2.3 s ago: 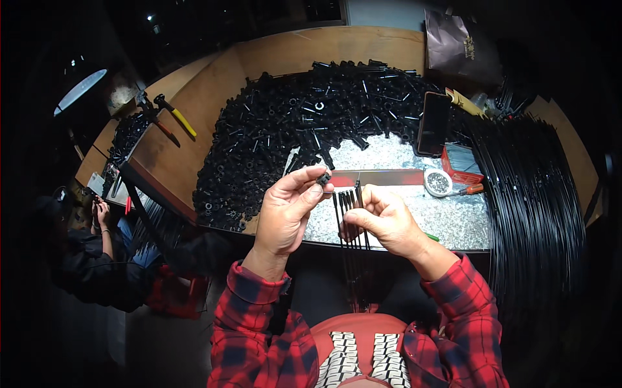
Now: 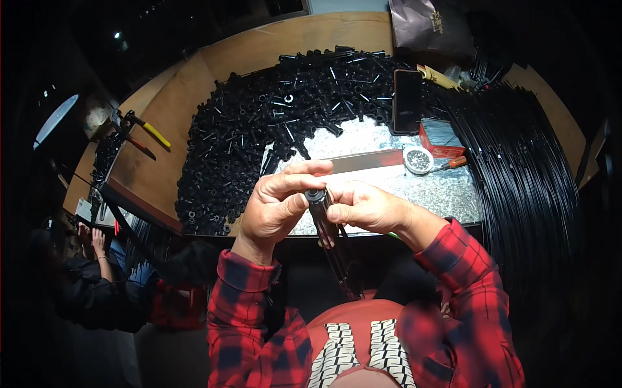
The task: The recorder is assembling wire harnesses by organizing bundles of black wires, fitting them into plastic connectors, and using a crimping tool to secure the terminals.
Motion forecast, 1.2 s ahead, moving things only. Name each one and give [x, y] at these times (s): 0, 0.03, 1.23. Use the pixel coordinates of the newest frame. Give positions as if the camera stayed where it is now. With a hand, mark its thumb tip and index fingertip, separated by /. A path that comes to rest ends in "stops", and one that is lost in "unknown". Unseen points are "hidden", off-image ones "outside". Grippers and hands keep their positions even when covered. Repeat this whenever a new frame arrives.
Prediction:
black plastic connector: [316, 197] [315, 199] [238, 219]
left hand: [300, 203]/[316, 184] [301, 206]/[317, 188] [242, 231]/[244, 225]
right hand: [330, 211]/[319, 220] [331, 213]/[316, 221] [274, 232]/[279, 224]

